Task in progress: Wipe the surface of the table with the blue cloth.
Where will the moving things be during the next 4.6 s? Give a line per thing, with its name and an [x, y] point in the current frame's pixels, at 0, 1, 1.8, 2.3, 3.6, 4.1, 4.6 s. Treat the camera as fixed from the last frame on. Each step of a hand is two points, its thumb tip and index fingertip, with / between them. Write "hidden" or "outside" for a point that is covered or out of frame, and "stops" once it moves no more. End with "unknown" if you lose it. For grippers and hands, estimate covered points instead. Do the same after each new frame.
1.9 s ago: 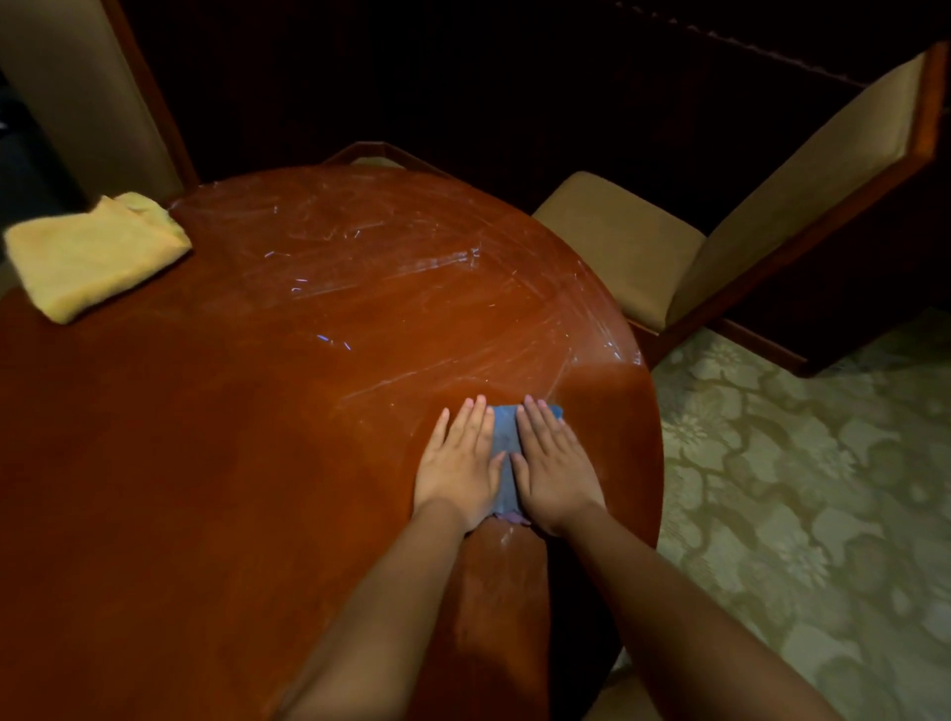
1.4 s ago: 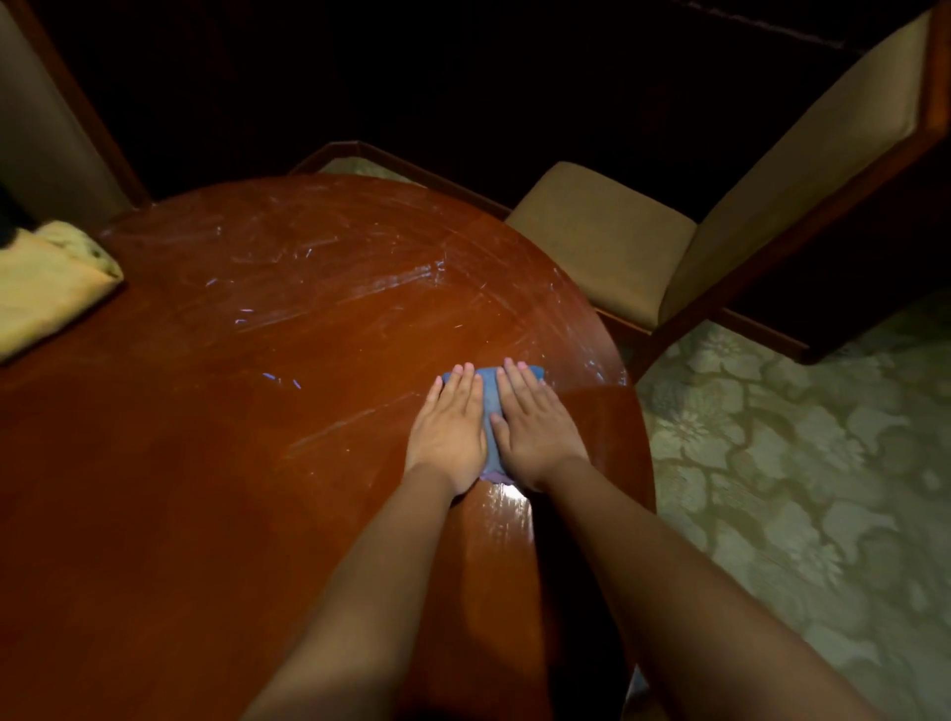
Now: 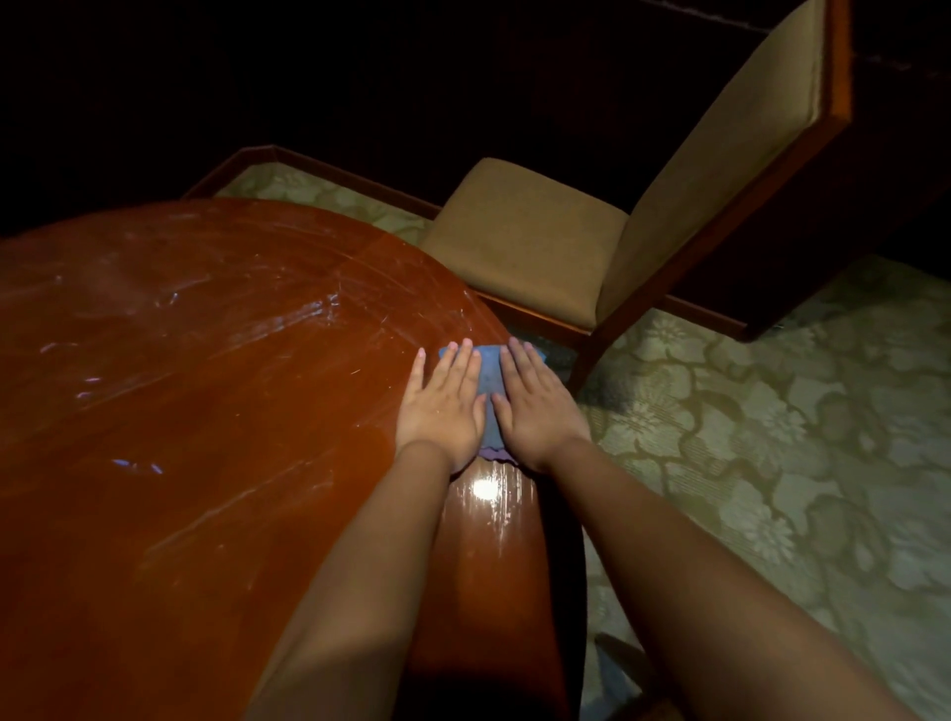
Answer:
blue cloth: [492, 401] [493, 590] [515, 538] outside outside outside [157, 673]
left hand: [485, 387]/[474, 338] [489, 569]/[485, 499] [512, 524]/[504, 458] outside/[441, 655] outside outside [145, 669]/[118, 598]
right hand: [495, 392]/[505, 343] [497, 605]/[522, 506] [519, 538]/[541, 465] outside/[496, 650] outside outside [107, 688]/[184, 570]

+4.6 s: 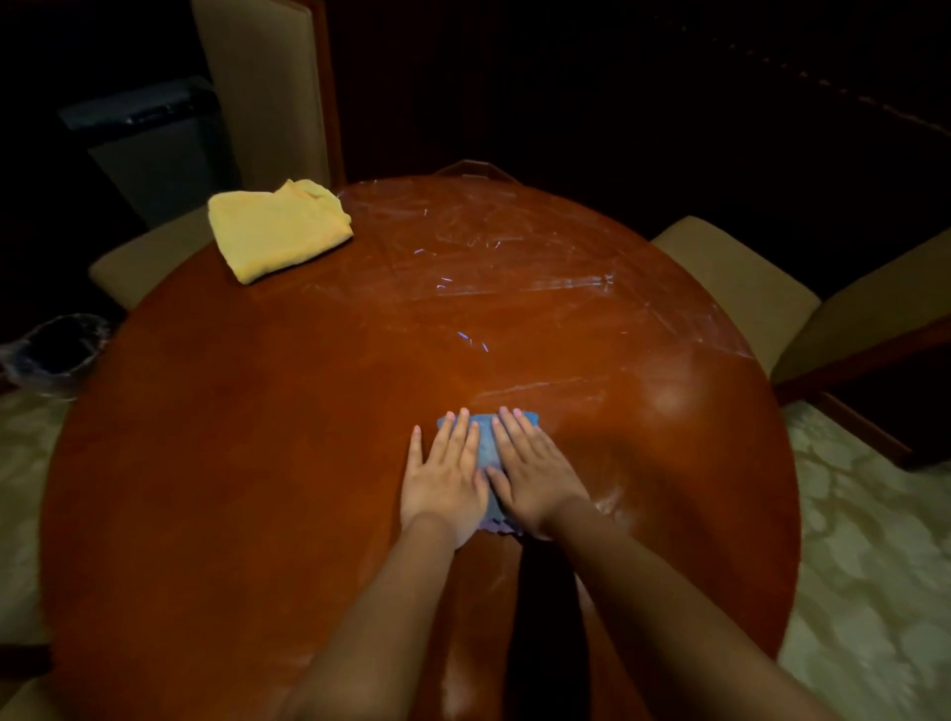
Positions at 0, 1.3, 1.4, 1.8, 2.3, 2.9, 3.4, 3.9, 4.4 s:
blue cloth: [487, 467] [522, 448] [541, 463] [577, 406] [590, 352] [619, 464] [659, 370] [662, 352] [692, 444]
left hand: [483, 461]/[473, 412] [520, 440]/[512, 393] [539, 456]/[531, 407] [570, 398]/[564, 355] [584, 343]/[577, 307] [620, 456]/[614, 407] [652, 363]/[646, 323] [658, 344]/[649, 306] [684, 436]/[678, 390]
right hand: [487, 453]/[499, 416] [522, 438]/[536, 440] [539, 452]/[547, 457] [589, 402]/[592, 360] [593, 342]/[602, 311] [630, 449]/[626, 452] [676, 361]/[673, 329] [669, 341]/[675, 312] [735, 438]/[704, 395]

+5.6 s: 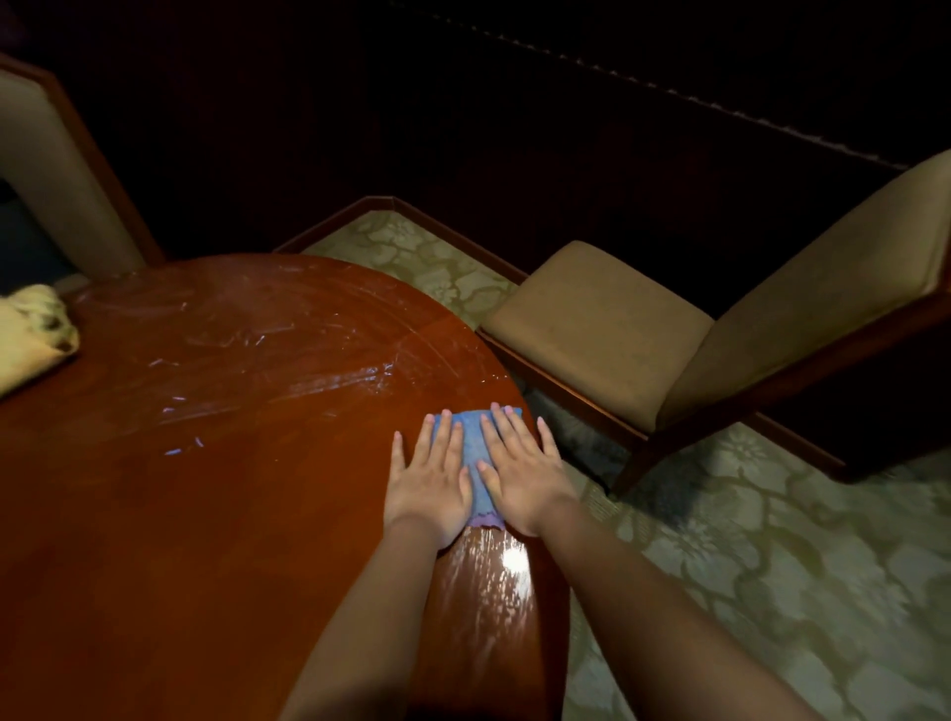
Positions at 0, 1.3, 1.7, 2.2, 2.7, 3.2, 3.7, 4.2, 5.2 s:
blue cloth: [477, 464] [481, 401] [481, 405] [479, 517] [383, 641] [383, 601] [373, 536] [383, 439] [482, 407]
left hand: [465, 459]/[453, 412] [473, 395]/[457, 357] [472, 400]/[457, 361] [468, 509]/[453, 457] [370, 662]/[342, 581] [366, 609]/[345, 563] [367, 527]/[352, 473] [368, 436]/[348, 398] [468, 410]/[436, 380]
right hand: [480, 454]/[487, 406] [483, 388]/[484, 351] [486, 395]/[493, 356] [491, 517]/[494, 450] [374, 618]/[393, 566] [385, 614]/[375, 522] [369, 530]/[380, 467] [383, 424]/[375, 383] [495, 391]/[462, 358]

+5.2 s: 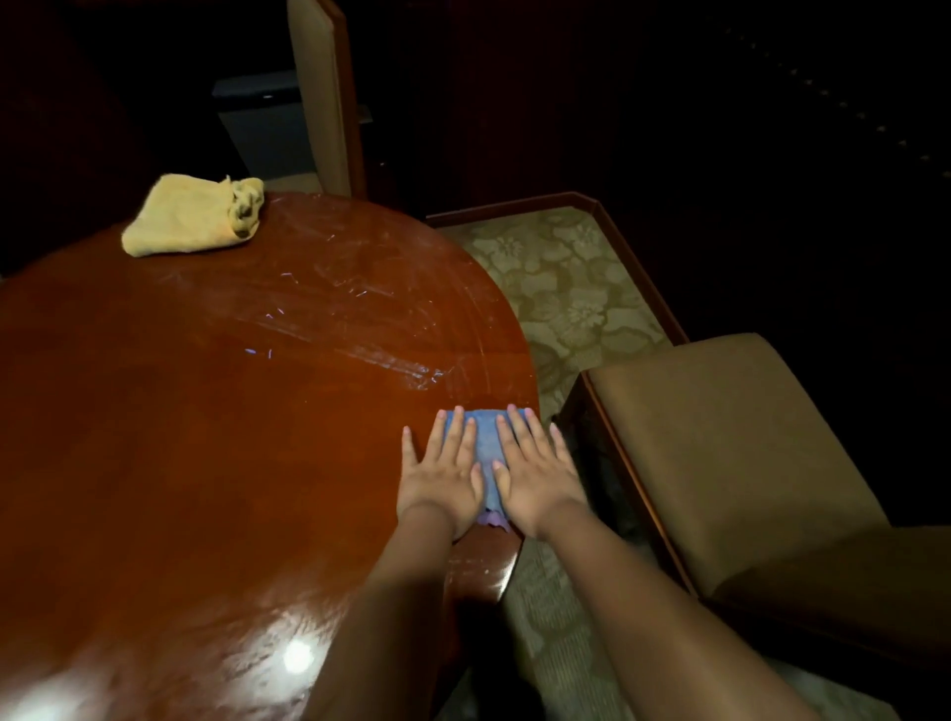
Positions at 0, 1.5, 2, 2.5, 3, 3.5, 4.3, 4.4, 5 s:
blue cloth: [489, 465] [500, 385] [483, 441] [409, 456] [400, 351] [395, 354] [288, 439] [277, 423] [289, 323]
left hand: [476, 459]/[467, 412] [491, 383]/[479, 344] [474, 437]/[462, 390] [401, 452]/[385, 406] [392, 343]/[384, 306] [385, 348]/[376, 313] [275, 437]/[254, 398] [264, 416]/[248, 378] [278, 316]/[271, 285]
right hand: [500, 461]/[502, 406] [503, 377]/[511, 339] [486, 432]/[495, 387] [414, 446]/[421, 398] [403, 345]/[418, 312] [398, 347]/[412, 316] [286, 430]/[293, 386] [276, 415]/[286, 374] [289, 317]/[300, 288]

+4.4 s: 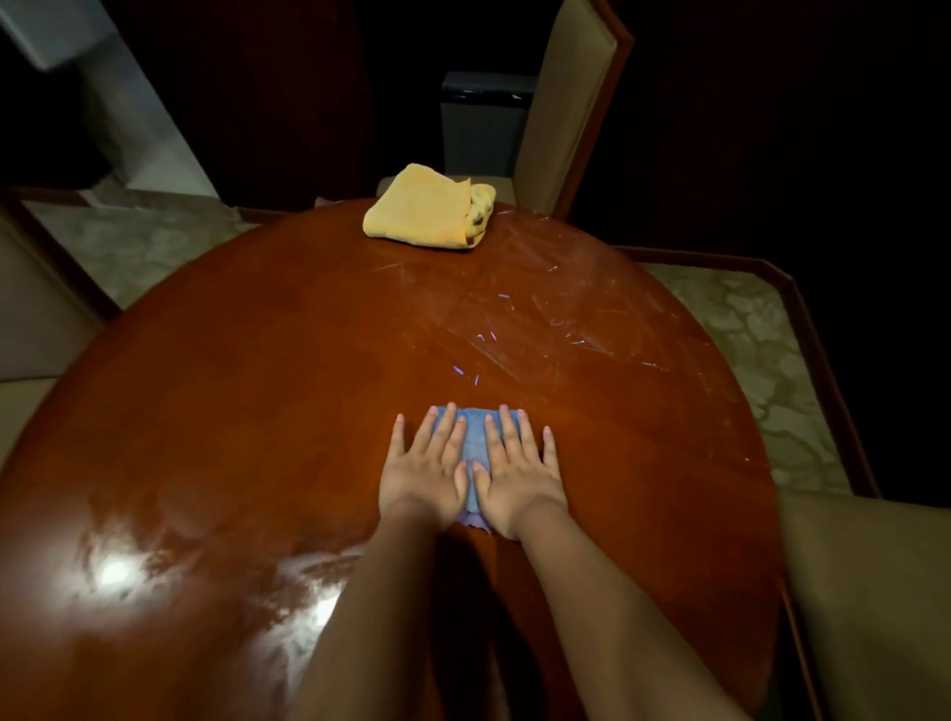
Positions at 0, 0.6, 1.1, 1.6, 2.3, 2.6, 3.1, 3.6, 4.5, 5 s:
blue cloth: [474, 464] [499, 351] [525, 452] [510, 421] [504, 328] [520, 397] [589, 517] [561, 390] [605, 458] [670, 536]
left hand: [467, 454]/[459, 405] [493, 342]/[492, 307] [523, 441]/[514, 392] [502, 414]/[493, 368] [495, 320]/[486, 286] [514, 389]/[501, 347] [583, 509]/[566, 454] [554, 382]/[543, 341] [596, 452]/[580, 403] [660, 528]/[642, 469]
right hand: [477, 456]/[492, 411] [502, 347]/[517, 317] [527, 444]/[545, 402] [510, 413]/[522, 370] [505, 322]/[516, 292] [524, 389]/[535, 352] [595, 510]/[603, 455] [564, 380]/[575, 345] [609, 446]/[618, 403] [678, 525]/[678, 468]

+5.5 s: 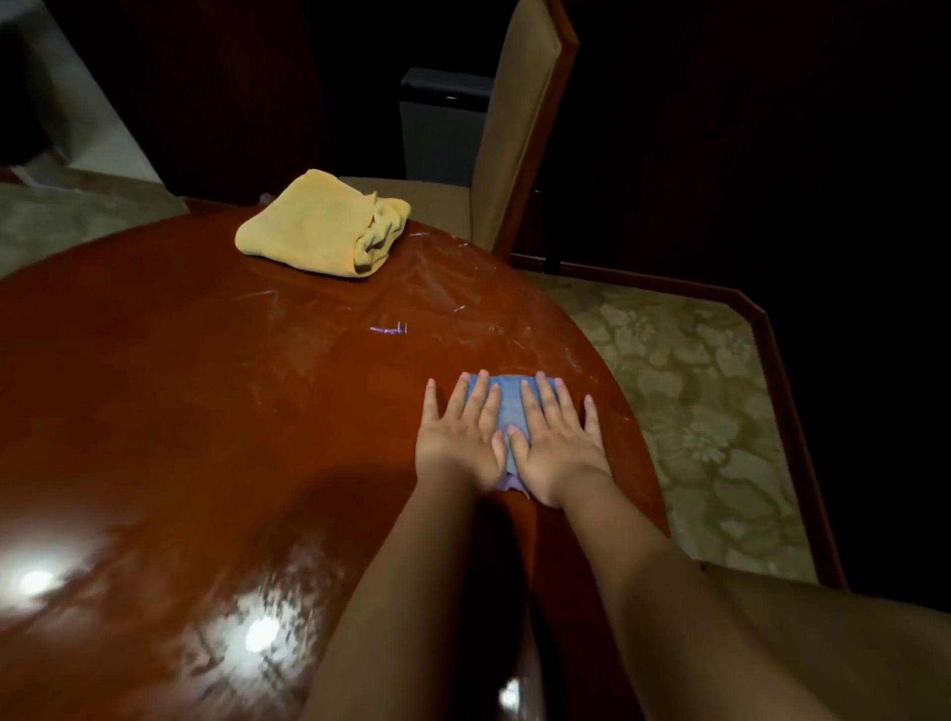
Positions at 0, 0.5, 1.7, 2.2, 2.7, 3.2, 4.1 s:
blue cloth: [510, 428] [505, 404] [587, 499] [576, 394] [616, 625] [608, 690] [550, 440]
left hand: [502, 423]/[493, 373] [496, 396]/[485, 350] [579, 490]/[572, 433] [568, 386]/[562, 342] [609, 616]/[603, 540] [600, 687]/[588, 599] [539, 432]/[526, 381]
right hand: [514, 421]/[529, 376] [508, 395]/[523, 353] [591, 490]/[611, 443] [579, 387]/[597, 352] [619, 617]/[645, 553] [610, 678]/[634, 599] [552, 432]/[565, 387]

